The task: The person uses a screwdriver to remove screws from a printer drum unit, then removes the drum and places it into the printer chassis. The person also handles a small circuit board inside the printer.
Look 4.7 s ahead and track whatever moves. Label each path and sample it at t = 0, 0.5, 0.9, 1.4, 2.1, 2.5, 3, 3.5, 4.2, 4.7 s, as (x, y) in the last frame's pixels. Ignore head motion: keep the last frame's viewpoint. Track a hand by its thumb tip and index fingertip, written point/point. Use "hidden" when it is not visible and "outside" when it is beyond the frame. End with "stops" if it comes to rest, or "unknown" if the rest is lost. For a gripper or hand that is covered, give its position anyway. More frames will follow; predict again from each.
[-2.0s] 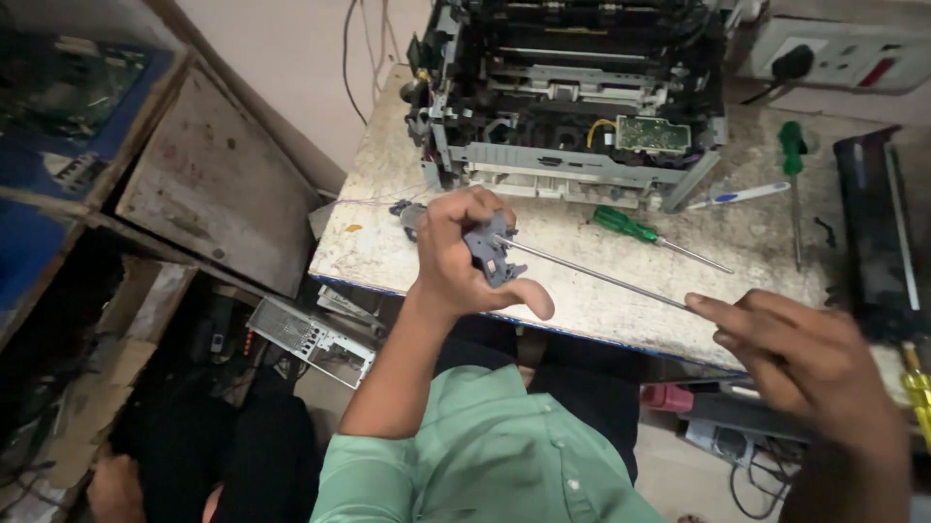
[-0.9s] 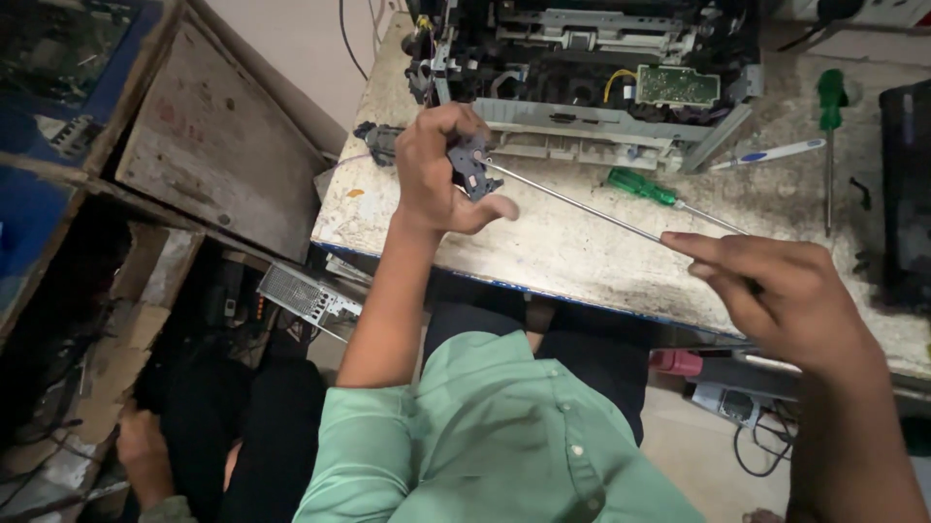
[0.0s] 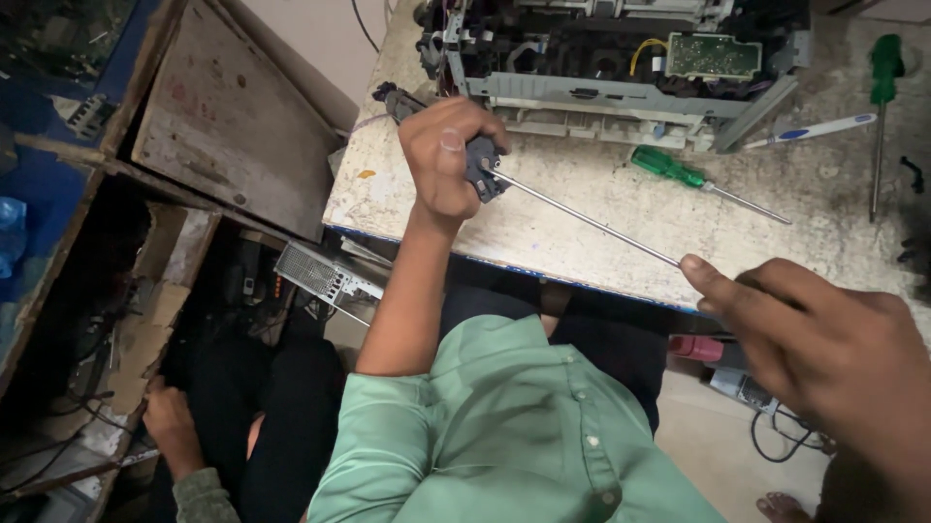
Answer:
black printer drum unit with blue ends: (442, 141) (452, 140) (451, 131) (438, 127) (446, 127) (434, 112) (422, 116) (432, 119) (456, 145) (460, 179)
long green-handled screwdriver: (662, 256) (688, 268) (670, 274) (610, 282) (649, 264) (570, 262) (628, 241) (601, 254) (654, 216) (670, 183)
left hand: (455, 130)/(494, 141) (511, 151)/(516, 158) (488, 137)/(506, 144) (454, 119)/(482, 123) (495, 121)/(508, 133) (440, 86)/(475, 98) (449, 100)/(474, 114) (446, 93)/(476, 104) (428, 112)/(487, 136) (388, 149)/(496, 173)
right hand: (725, 326)/(689, 265) (779, 345)/(723, 266) (736, 357)/(696, 288) (661, 356)/(633, 299) (704, 360)/(670, 294) (604, 341)/(592, 288) (686, 330)/(648, 260) (644, 338)/(613, 269) (694, 267)/(703, 242) (700, 225)/(716, 218)

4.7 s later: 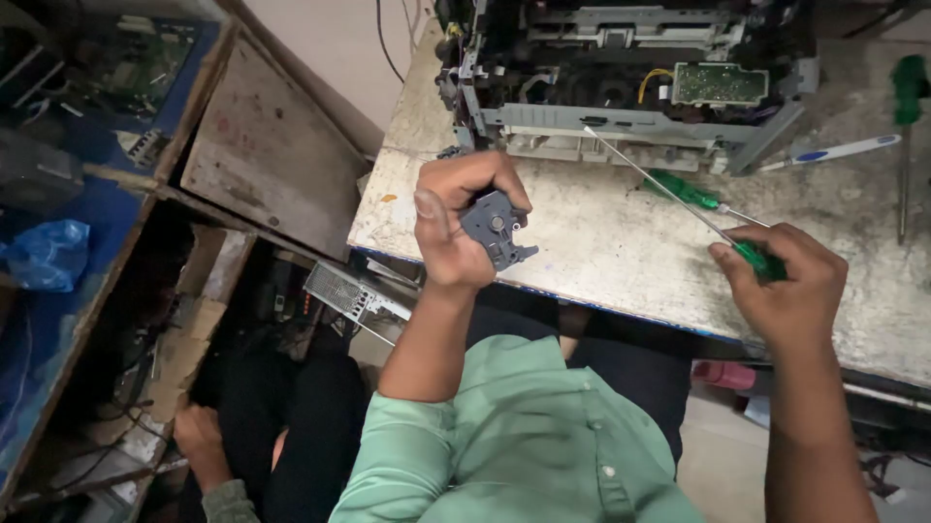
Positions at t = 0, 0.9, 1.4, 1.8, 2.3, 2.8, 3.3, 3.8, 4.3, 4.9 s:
black printer drum unit with blue ends: (483, 215) (516, 224) (501, 208) (501, 211) (504, 214) (503, 212) (494, 196) (529, 198) (531, 202) (527, 224)
long green-handled screwdriver: (687, 208) (653, 227) (664, 224) (670, 206) (690, 271) (722, 279) (770, 294) (754, 312) (851, 202) (792, 149)
left hand: (419, 193)/(516, 207) (462, 217)/(534, 215) (432, 282)/(528, 202) (413, 261)/(530, 198) (425, 265)/(538, 206) (456, 273)/(550, 212) (582, 247)/(577, 190) (660, 281)/(653, 205) (596, 255)/(606, 209) (614, 272)/(608, 228)
right hand: (719, 248)/(734, 241) (694, 256)/(707, 241) (658, 229)/(662, 221) (676, 225)/(669, 200) (679, 260)/(669, 254) (699, 266)/(681, 256) (733, 262)/(729, 253) (737, 234)/(736, 208) (747, 205)/(731, 205) (718, 193)/(740, 184)

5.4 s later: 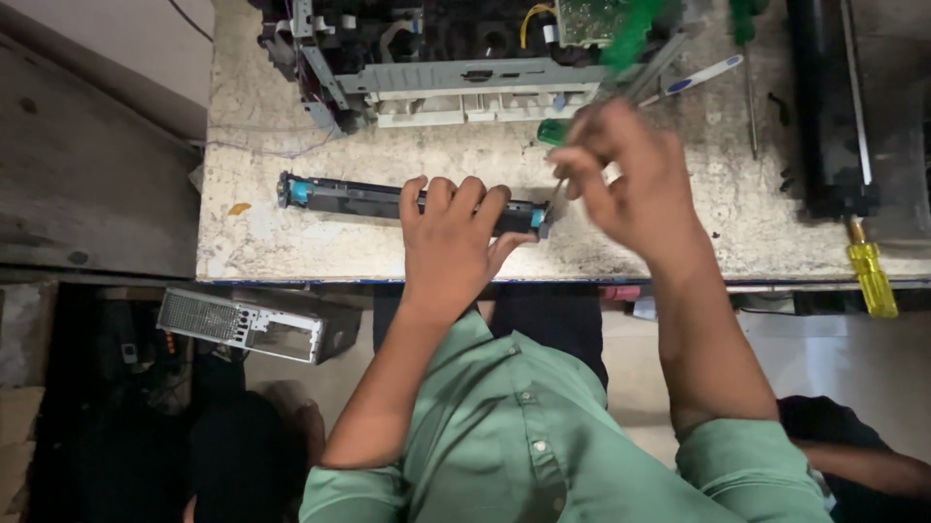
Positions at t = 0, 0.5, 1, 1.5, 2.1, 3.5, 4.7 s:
long green-handled screwdriver: (599, 99) (504, 86) (637, 82) (429, 142) (682, 144) (643, 153) (540, 124)
left hand: (530, 240)/(503, 195) (540, 241)/(497, 193) (541, 228)/(493, 196) (525, 225)/(491, 189) (542, 244)/(494, 207) (539, 247)/(493, 213) (536, 242)/(493, 205)
right hand: (566, 150)/(590, 145) (513, 145)/(535, 125) (577, 125)/(593, 120) (493, 179)/(495, 149) (575, 183)/(608, 177) (562, 191)/(585, 186) (533, 194)/(556, 167)

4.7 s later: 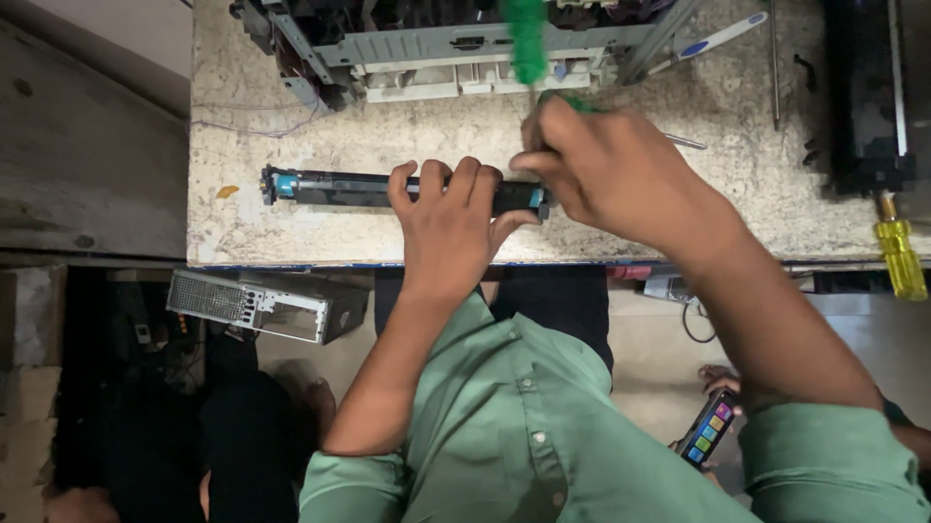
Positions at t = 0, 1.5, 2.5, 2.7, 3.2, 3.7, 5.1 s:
long green-handled screwdriver: (532, 90) (644, 166) (704, 140) (624, 112) (866, 86) (686, 161) (659, 110)
left hand: (533, 220)/(487, 181) (558, 228)/(492, 203) (546, 223)/(492, 199) (546, 223)/(491, 199) (545, 230)/(493, 201) stops
right hand: (527, 168)/(551, 138) (564, 200)/(577, 188) (571, 190)/(586, 179) (555, 185)/(570, 171) (726, 93)/(730, 104) (682, 163)/(681, 138) (851, 53)/(697, 27)

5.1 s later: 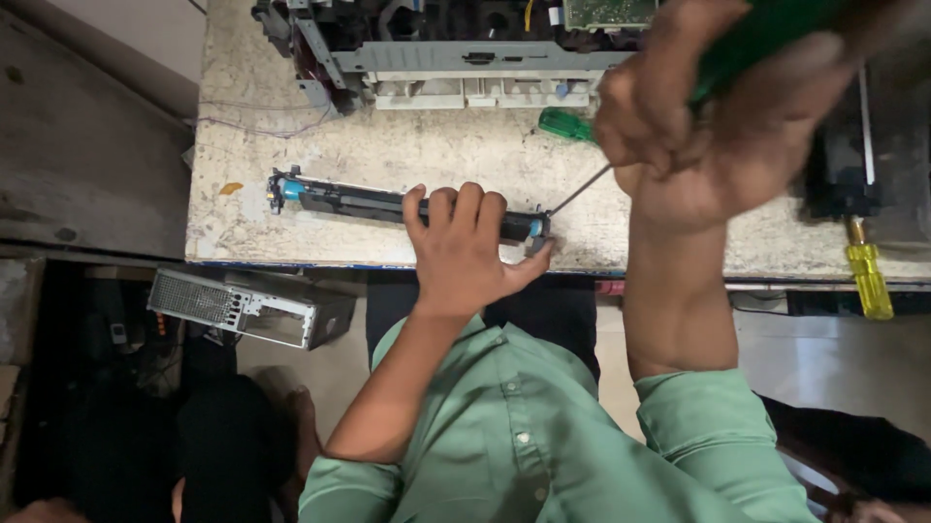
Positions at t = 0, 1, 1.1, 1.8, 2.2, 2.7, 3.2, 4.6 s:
black printer drum unit with blue ends: (410, 209) (409, 206) (409, 203) (408, 204) (405, 207) (397, 210) (400, 207) (370, 159)
long green-handled screwdriver: (662, 128) (666, 154) (635, 153) (694, 131) (521, 108) (634, 132) hidden (562, 257)
left hand: (546, 241)/(494, 213) (546, 234)/(494, 210) (545, 231)/(494, 207) (542, 234)/(492, 208) (540, 238)/(491, 207) (532, 232)/(486, 209) (539, 237)/(486, 204) (451, 150)/(419, 162)
right hand: (838, 84)/(701, 53) (826, 108)/(696, 133) (753, 116)/(652, 115) (831, 83)/(880, 13) (557, 55)/(521, 51) (761, 92)/(730, 47) unknown

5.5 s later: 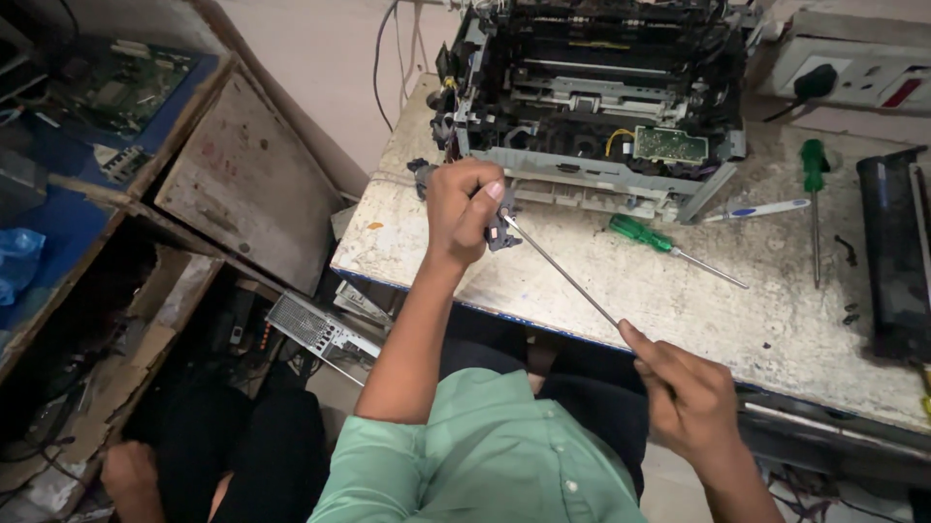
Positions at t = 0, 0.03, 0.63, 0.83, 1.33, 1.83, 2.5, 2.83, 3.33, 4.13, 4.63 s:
black printer drum unit with blue ends: (463, 203) (463, 202) (467, 204) (466, 205) (466, 205) (457, 221) (436, 227) (440, 228) (434, 227) (440, 223) (443, 222)
long green-handled screwdriver: (604, 311) (605, 311) (621, 322) (620, 322) (643, 329) (674, 341) (584, 335) (612, 332) (595, 336) (608, 337) (603, 344)
left hand: (498, 192)/(485, 200) (498, 192)/(485, 200) (511, 196)/(488, 205) (510, 195)/(486, 205) (520, 213)/(504, 215) (540, 248)/(519, 239) (508, 217)/(501, 227) (503, 227)/(500, 233) (497, 227)/(493, 229) (503, 240)/(492, 245) (504, 238)/(493, 245)
right hand: (640, 361)/(624, 321) (642, 362)/(625, 321) (659, 369)/(642, 328) (656, 369)/(638, 330) (693, 381)/(671, 342) (718, 381)/(689, 349) (610, 379)/(598, 351) (650, 362)/(627, 343) (627, 377)/(618, 346) (646, 370)/(626, 348) (641, 381)/(622, 353)

